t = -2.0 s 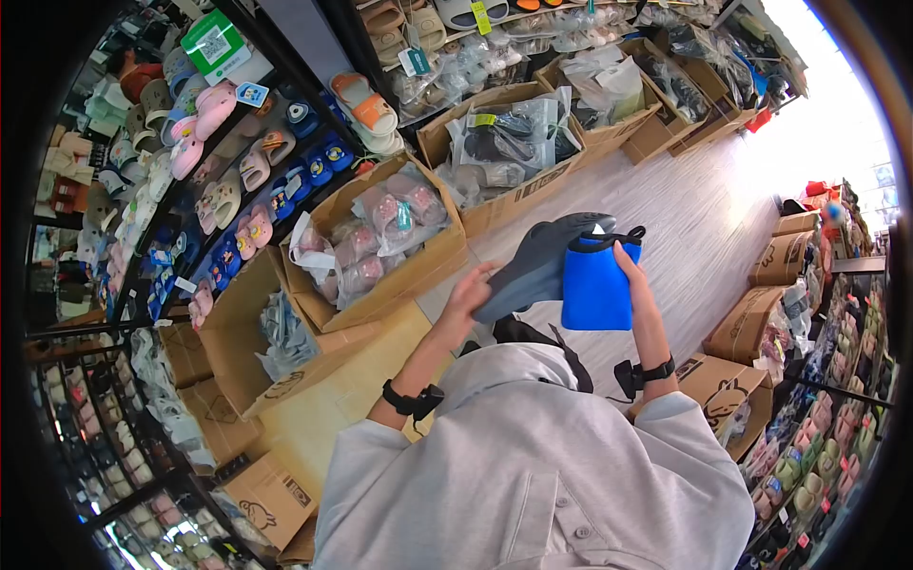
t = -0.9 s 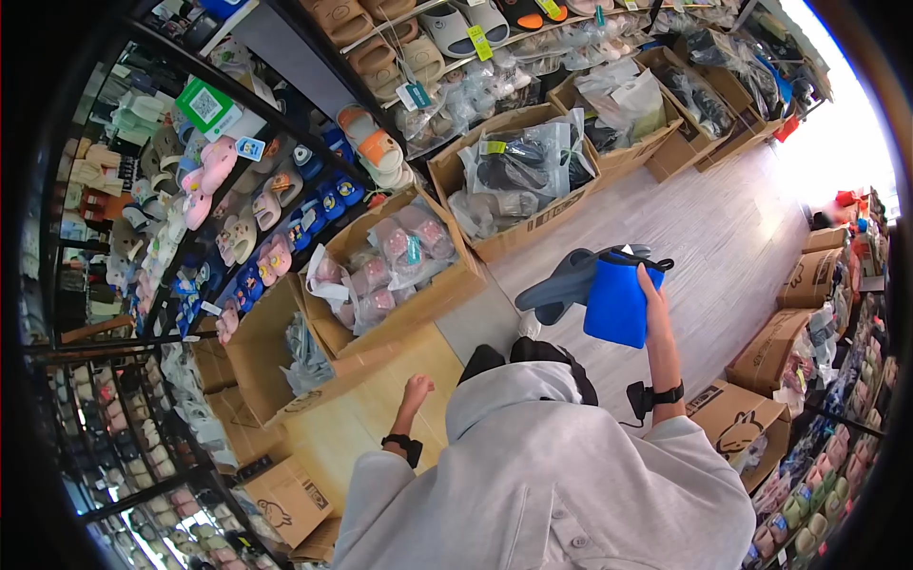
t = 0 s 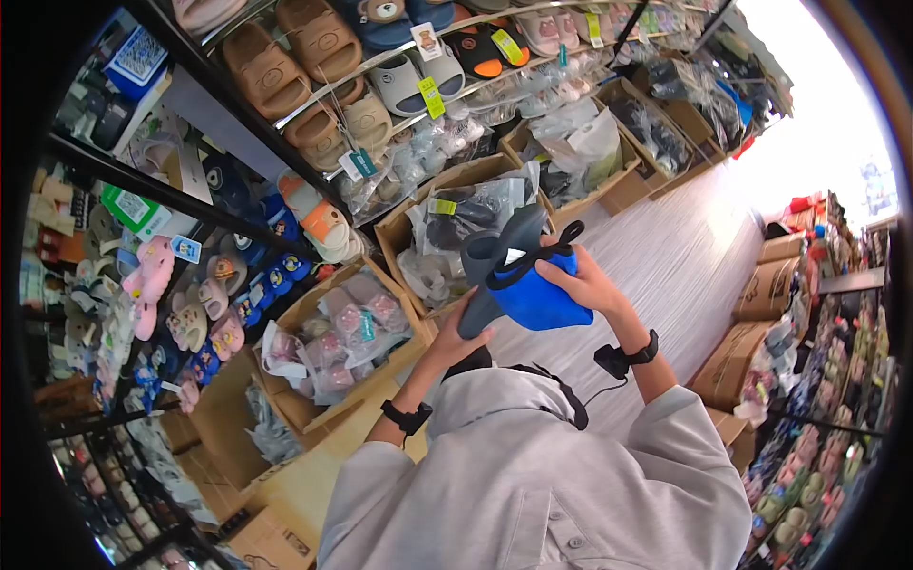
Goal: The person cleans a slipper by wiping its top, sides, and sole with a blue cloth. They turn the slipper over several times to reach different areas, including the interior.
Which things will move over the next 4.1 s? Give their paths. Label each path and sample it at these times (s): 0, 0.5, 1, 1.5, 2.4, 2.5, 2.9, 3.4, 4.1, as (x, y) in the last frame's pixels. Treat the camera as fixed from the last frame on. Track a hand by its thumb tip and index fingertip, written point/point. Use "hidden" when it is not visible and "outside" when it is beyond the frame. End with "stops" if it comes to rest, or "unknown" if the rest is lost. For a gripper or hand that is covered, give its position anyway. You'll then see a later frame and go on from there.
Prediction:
dark gray slippers: (499, 261) (478, 220) (517, 202) (581, 148) (701, 142) (701, 138) (712, 139) (751, 131) (778, 165)
blue cleaning cloth: (539, 288) (515, 236) (583, 168) (617, 162) (745, 124) (747, 120) (738, 117) (761, 141) (792, 172)
left hand: (491, 331)/(476, 287) (468, 281)/(447, 239) (501, 256)/(484, 211) (567, 218)/(550, 178) (673, 142)/(682, 140) (676, 139)/(684, 139) (677, 142)/(674, 139) (734, 138)/(736, 122) (760, 161)/(767, 155)
right hand: (536, 264)/(533, 257) (507, 214)/(512, 201) (582, 160)/(581, 148) (615, 184)/(604, 156) (736, 129)/(749, 115) (738, 122)/(748, 110) (733, 125)/(732, 107) (753, 145)/(756, 132) (784, 172)/(788, 162)

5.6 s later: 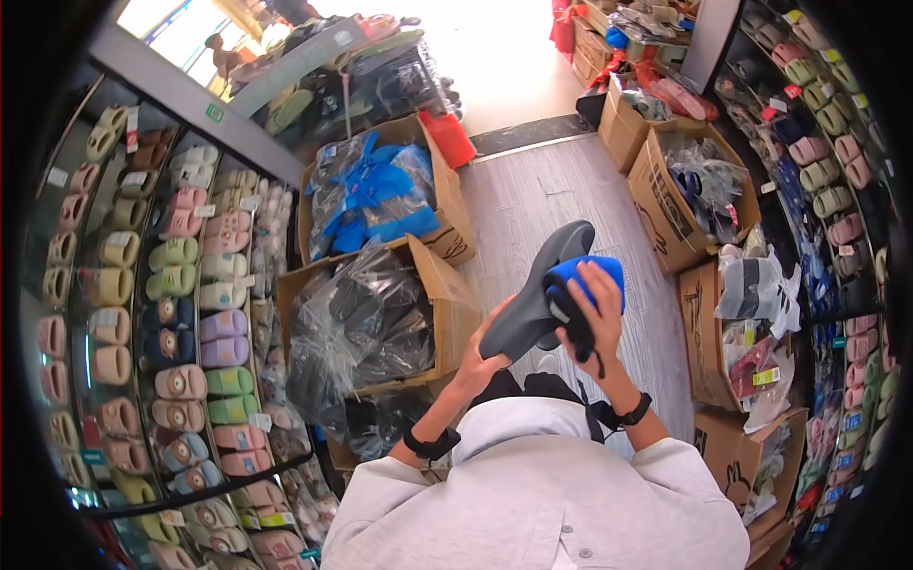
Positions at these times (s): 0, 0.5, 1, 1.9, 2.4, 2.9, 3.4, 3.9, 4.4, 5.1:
dark gray slippers: (535, 299) (585, 248) (590, 222) (586, 279) (587, 316) (555, 291) (548, 290) (597, 318) (651, 323) (686, 364)
blue cleaning cloth: (583, 295) (636, 252) (627, 237) (601, 323) (583, 370) (547, 334) (538, 329) (557, 327) (630, 336) (676, 391)
left hand: (509, 362)/(513, 298) (537, 294)/(560, 242) (530, 243)/(570, 213) (513, 288)/(568, 264) (507, 312)/(574, 297) (480, 289)/(544, 277) (475, 285)/(538, 275) (508, 293)/(562, 292) (559, 289)/(609, 295) (612, 323)/(651, 333)
right hand: (551, 323)/(567, 281) (616, 263)/(640, 234) (593, 246)/(625, 222) (564, 309)/(607, 299) (551, 345)/(598, 346) (515, 313)/(557, 310) (503, 312)/(542, 305) (522, 316)/(536, 291) (586, 309)/(624, 301) (645, 358)/(686, 363)

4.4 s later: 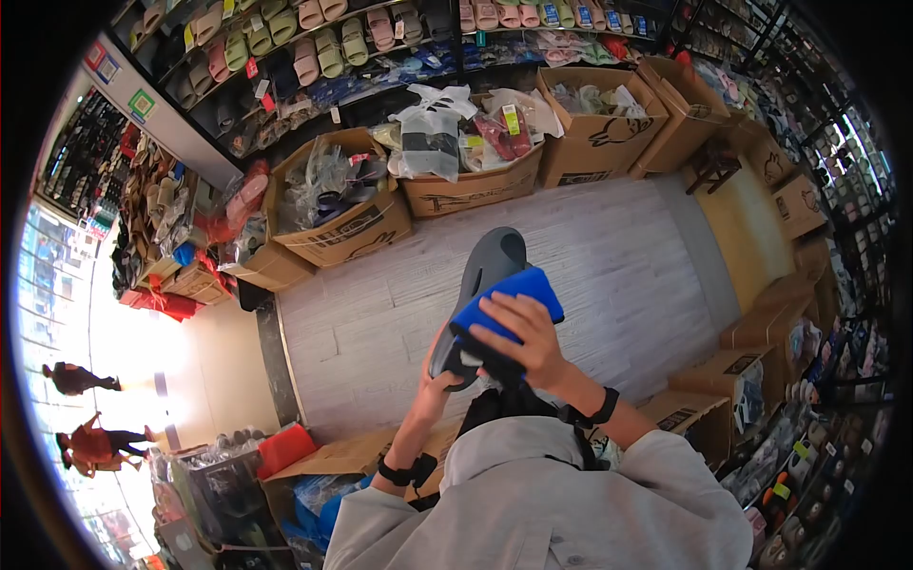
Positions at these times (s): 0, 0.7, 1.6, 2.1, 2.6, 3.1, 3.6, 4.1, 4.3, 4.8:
dark gray slippers: (482, 278) (519, 232) (650, 185) (674, 137) (674, 98) (683, 91) (713, 99) (751, 134) (762, 142) (778, 183)
blue cleaning cloth: (506, 316) (556, 254) (709, 181) (695, 140) (687, 98) (707, 89) (737, 106) (754, 126) (776, 142) (776, 166)
left hand: (455, 381)/(454, 323) (485, 323)/(489, 273) (629, 208)/(632, 181) (648, 147)/(654, 138) (651, 102)/(657, 98) (668, 91)/(673, 89) (698, 90)/(701, 92) (729, 112)/(737, 123) (744, 122)/(755, 136) (765, 154)/(770, 174)
right hand: (480, 364)/(472, 327) (524, 293)/(529, 248) (689, 187)/(701, 166) (676, 145)/(682, 127) (673, 104)/(673, 86) (692, 85)/(701, 81) (729, 102)/(739, 102) (743, 119)/(749, 111) (764, 132)/(775, 134) (761, 147)/(774, 152)

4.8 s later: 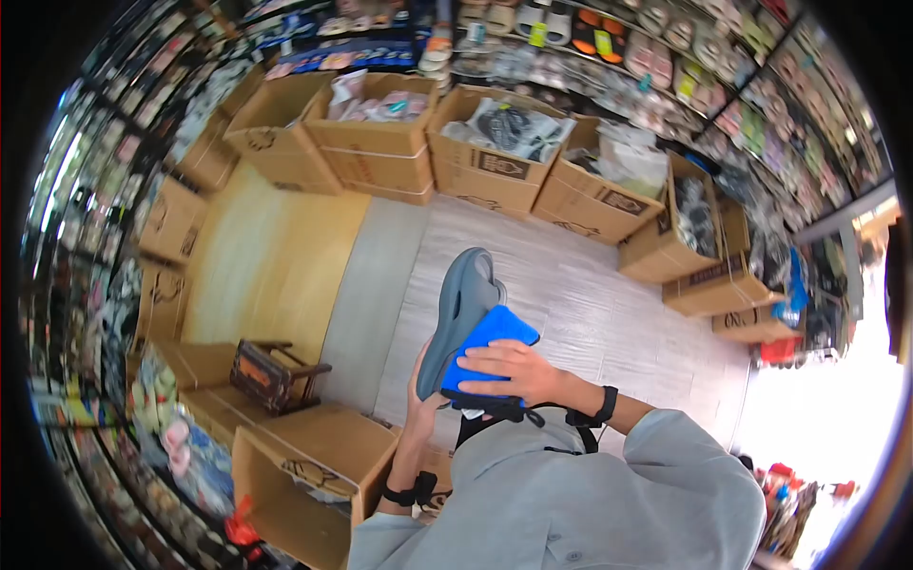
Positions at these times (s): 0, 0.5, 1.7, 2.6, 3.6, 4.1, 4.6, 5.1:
dark gray slippers: (455, 316) (583, 248) (719, 236) (738, 192) (798, 278) (809, 289) (816, 290) (820, 305)
blue cleaning cloth: (489, 356) (631, 263) (756, 246) (760, 196) (817, 295) (823, 302) (826, 292) (833, 319)
left hand: (450, 392)/(433, 342) (554, 308)/(555, 261) (697, 230)/(706, 229) (720, 189)/(723, 187) (789, 255)/(796, 269) (801, 268)/(808, 284) (810, 269)/(814, 285) (816, 284)/(818, 301)
right hand: (486, 415)/(462, 386) (598, 297)/(615, 254) (738, 239)/(755, 232) (744, 194)/(755, 180) (816, 282)/(816, 295) (819, 288)/(821, 301) (819, 275)/(825, 282) (831, 305)/(832, 318)

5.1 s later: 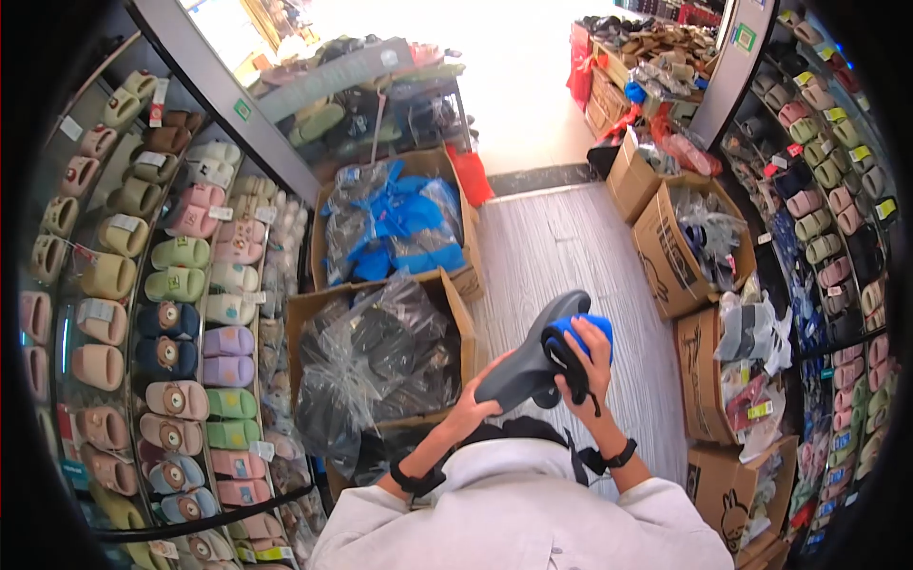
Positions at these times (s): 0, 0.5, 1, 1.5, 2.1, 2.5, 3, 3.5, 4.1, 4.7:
dark gray slippers: (528, 359) (575, 363) (541, 375) (469, 358) (436, 358) (418, 352) (419, 348) (429, 320) (400, 294) (400, 307)
blue cleaning cloth: (578, 349) (629, 373) (595, 389) (512, 359) (463, 358) (442, 341) (436, 346) (423, 362) (418, 345) (405, 313)
left hand: (498, 410)/(513, 355) (531, 404)/(559, 355) (489, 406)/(527, 362) (426, 406)/(458, 349) (401, 407)/(424, 353) (389, 405)/(408, 348) (389, 400)/(408, 345) (393, 393)/(410, 338) (366, 373)/(381, 301) (369, 379)/(382, 304)
right hand: (549, 373)/(565, 333) (595, 382)/(621, 352) (557, 397)/(589, 368) (482, 380)/(501, 343) (433, 375)/(449, 336) (423, 361)/(430, 323) (419, 376)/(412, 343) (408, 395)/(389, 369) (387, 382)/(386, 349) (380, 338)/(401, 279)

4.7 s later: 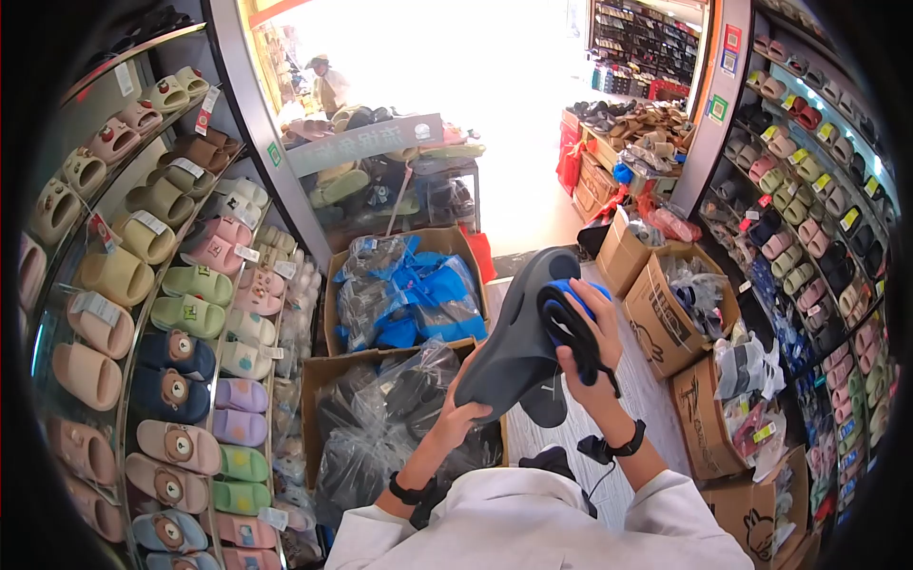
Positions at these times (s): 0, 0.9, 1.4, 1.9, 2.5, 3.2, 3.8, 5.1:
dark gray slippers: (514, 342) (534, 320) (552, 329) (544, 356) (574, 348) (645, 376) (716, 448) (766, 564)
blue cleaning cloth: (573, 322) (541, 373) (565, 369) (586, 361) (574, 387) (624, 404) (726, 468) outside
left hand: (483, 414)/(486, 343) (492, 426)/(494, 367) (511, 430)/(513, 377) (515, 432)/(523, 374) (523, 421)/(524, 384) (585, 419)/(585, 385) (651, 470)/(666, 451) (744, 551)/(759, 546)
right hand: (550, 347)/(564, 296) (516, 422)/(501, 389) (536, 410)/(524, 373) (551, 406)/(549, 363) (549, 426)/(537, 393) (599, 427)/(599, 396) (702, 473)/(722, 445) (778, 566)/(793, 553)

